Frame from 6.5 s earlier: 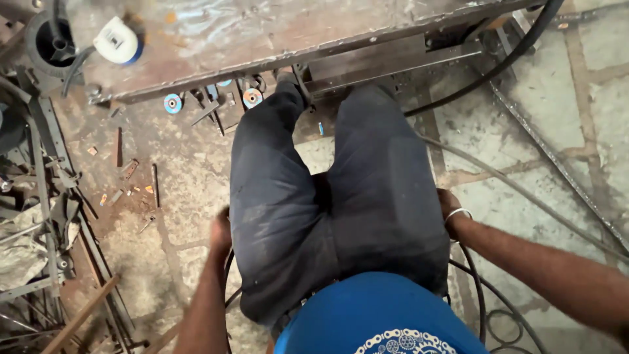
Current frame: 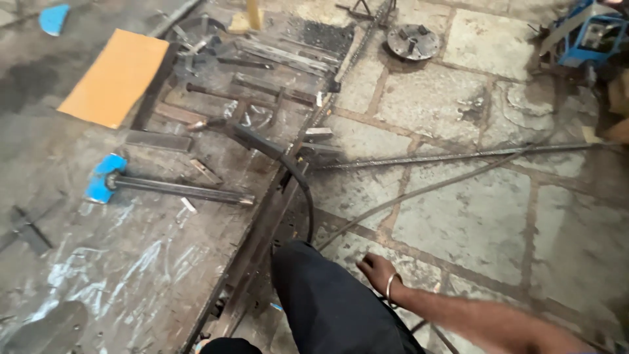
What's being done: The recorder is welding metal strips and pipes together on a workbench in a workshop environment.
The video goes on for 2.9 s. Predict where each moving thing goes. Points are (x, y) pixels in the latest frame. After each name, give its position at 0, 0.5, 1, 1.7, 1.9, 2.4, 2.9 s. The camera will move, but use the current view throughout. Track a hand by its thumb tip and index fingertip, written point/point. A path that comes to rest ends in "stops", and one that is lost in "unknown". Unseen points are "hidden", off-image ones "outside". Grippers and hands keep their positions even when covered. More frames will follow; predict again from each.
right hand: (356, 266)/(362, 267) outside/(238, 350) (240, 340)/(248, 331) (265, 318)/(261, 311) (268, 311)/(268, 305) (261, 316)/(261, 309) (257, 319)/(261, 314)

